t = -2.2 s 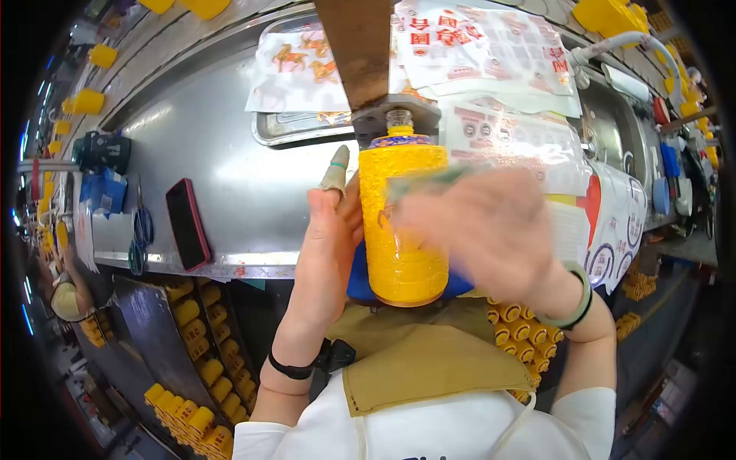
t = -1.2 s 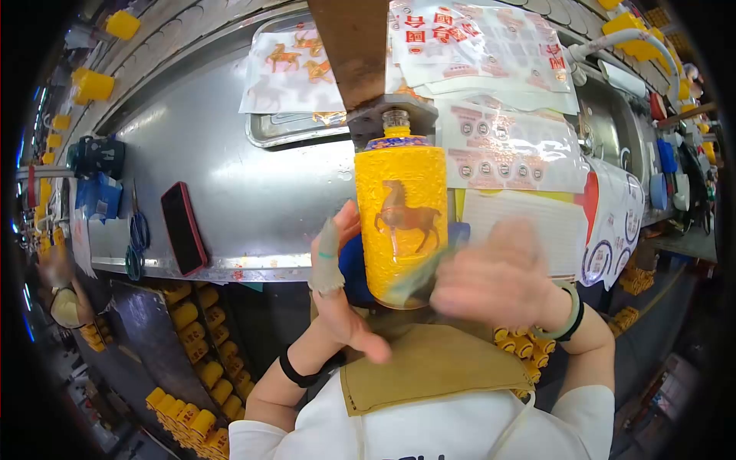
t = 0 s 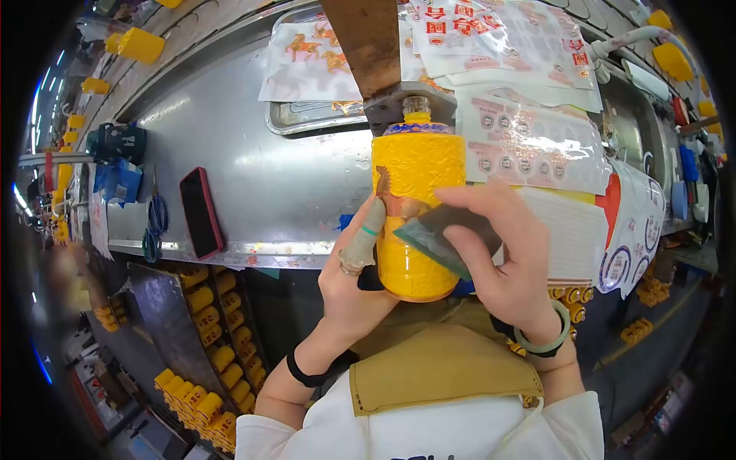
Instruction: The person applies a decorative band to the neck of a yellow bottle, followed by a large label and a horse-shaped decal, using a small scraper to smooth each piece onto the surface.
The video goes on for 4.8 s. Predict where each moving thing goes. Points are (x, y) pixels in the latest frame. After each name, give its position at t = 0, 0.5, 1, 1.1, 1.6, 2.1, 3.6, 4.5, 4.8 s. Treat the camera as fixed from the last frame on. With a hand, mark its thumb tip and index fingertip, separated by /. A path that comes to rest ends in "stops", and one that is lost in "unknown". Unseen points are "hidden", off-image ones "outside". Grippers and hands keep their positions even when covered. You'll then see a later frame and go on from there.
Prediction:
green and black scraper: (446, 238) (416, 171) (457, 122) (422, 227) (456, 231) (570, 258) hidden hidden (578, 217)
left hand: (418, 271)/(379, 203) (426, 282)/(370, 207) (437, 286)/(366, 213) (434, 285)/(369, 213) (432, 281)/(394, 201) (435, 282)/(379, 208) (417, 273)/(378, 213) (424, 280)/(385, 216) (416, 278)/(386, 215)
right hand: (457, 229)/(446, 197) (438, 185)/(420, 147) (471, 171)/(445, 145) (430, 254)/(402, 251) (475, 268)/(466, 259) (526, 260)/(557, 201) (617, 154)/(615, 146) (619, 131)/(620, 122) (568, 199)/(562, 195)

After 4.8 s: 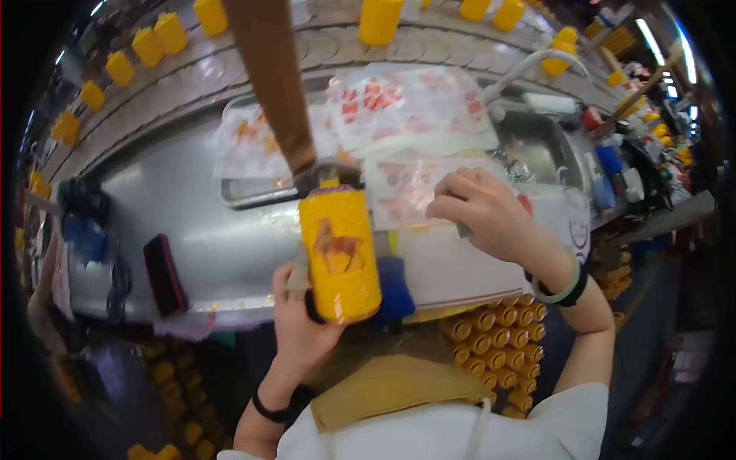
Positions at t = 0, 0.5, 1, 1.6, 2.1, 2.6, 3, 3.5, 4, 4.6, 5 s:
green and black scraper: (465, 228) (440, 236) (409, 246) (391, 277) (395, 275) (390, 279) (407, 267) (399, 271) (391, 275) (398, 275) (400, 274)
left hand: (347, 308)/(313, 256) (361, 310)/(294, 242) (339, 286)/(303, 238) (340, 279)/(306, 235) unknown
right hand: (454, 218)/(446, 215) (349, 308)/(342, 302) (367, 252)/(380, 234) (350, 291)/(370, 269) (358, 287)/(372, 269) (355, 294)/(369, 273) (385, 269)/(383, 253) unknown

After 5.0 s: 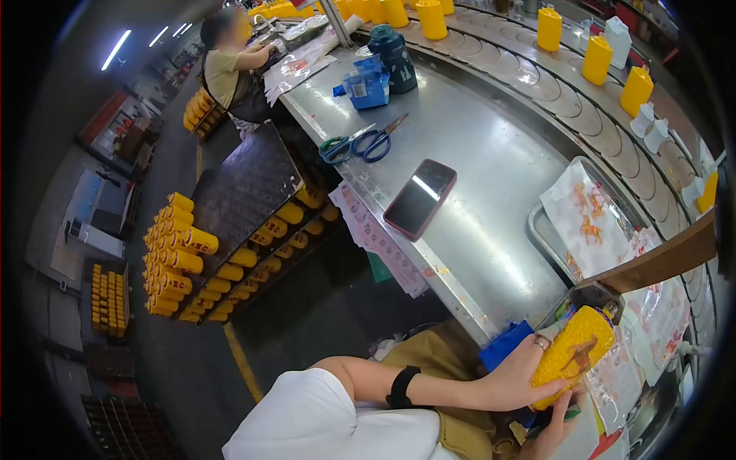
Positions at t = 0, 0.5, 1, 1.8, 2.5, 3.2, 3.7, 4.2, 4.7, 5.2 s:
green and black scraper: (570, 409) (571, 411) (571, 409) (569, 409) (570, 407) (569, 408) (570, 408) (580, 383) (598, 386) (564, 407)
right hand: (566, 391)/(569, 380) (565, 392)/(569, 380) (558, 395)/(568, 387) (549, 391)/(564, 390) (553, 391)/(567, 388) (552, 391)/(565, 389) (551, 390)/(566, 389) (584, 390)/(600, 368) (589, 396)/(605, 379) (569, 406)/(583, 396)

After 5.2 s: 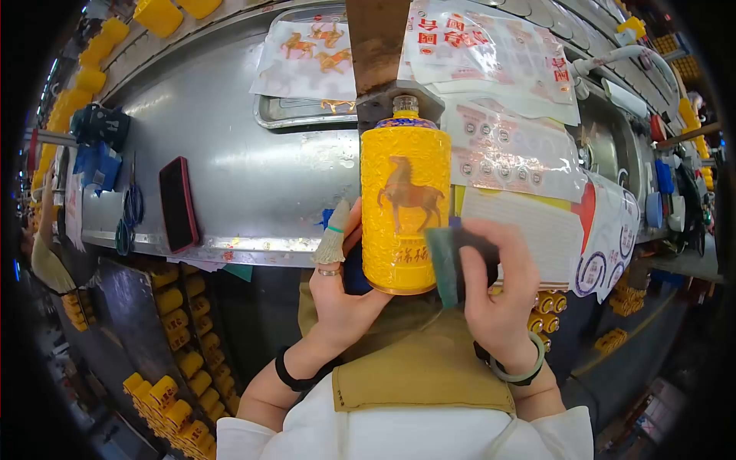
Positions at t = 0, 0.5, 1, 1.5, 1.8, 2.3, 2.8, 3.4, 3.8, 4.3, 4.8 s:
green and black scraper: (458, 262) (466, 259) (479, 255) (482, 256) (441, 284) (486, 166) (493, 168) (447, 251) (410, 307) (419, 177) (463, 263)
small calligraphy decal: (409, 254) (421, 256) (410, 254) (404, 252) (403, 254) (381, 252) (390, 254) (401, 256) (409, 258) (429, 250) (411, 256)
left hand: (409, 277)/(348, 205) (416, 278)/(355, 206) (407, 278)/(351, 204) (414, 282)/(396, 232) (402, 279)/(379, 233) (415, 286)/(355, 201) (405, 270)/(417, 206) (421, 276)/(354, 185) (409, 275)/(339, 188) (414, 278)/(340, 189) (417, 291)/(367, 235)
right hand: (466, 252)/(469, 229) (478, 250)/(480, 218) (481, 245)/(491, 229) (496, 241)/(502, 226) (449, 269)/(453, 255) (482, 171)/(481, 135) (498, 167)/(512, 131) (411, 281)/(381, 273) (426, 323)/(411, 331) (433, 184)/(429, 156) (473, 257)/(489, 237)

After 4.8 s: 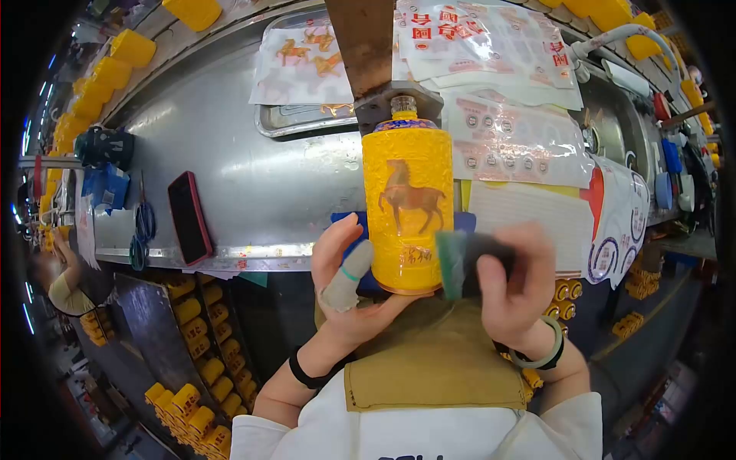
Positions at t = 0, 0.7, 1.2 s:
green and black scraper: (469, 261) (467, 252) (461, 237)
left hand: (427, 289)/(372, 239) (430, 288)/(410, 252) (435, 301)/(406, 250)
right hand: (480, 254)/(493, 233) (479, 227)/(463, 215) (476, 216)/(455, 202)

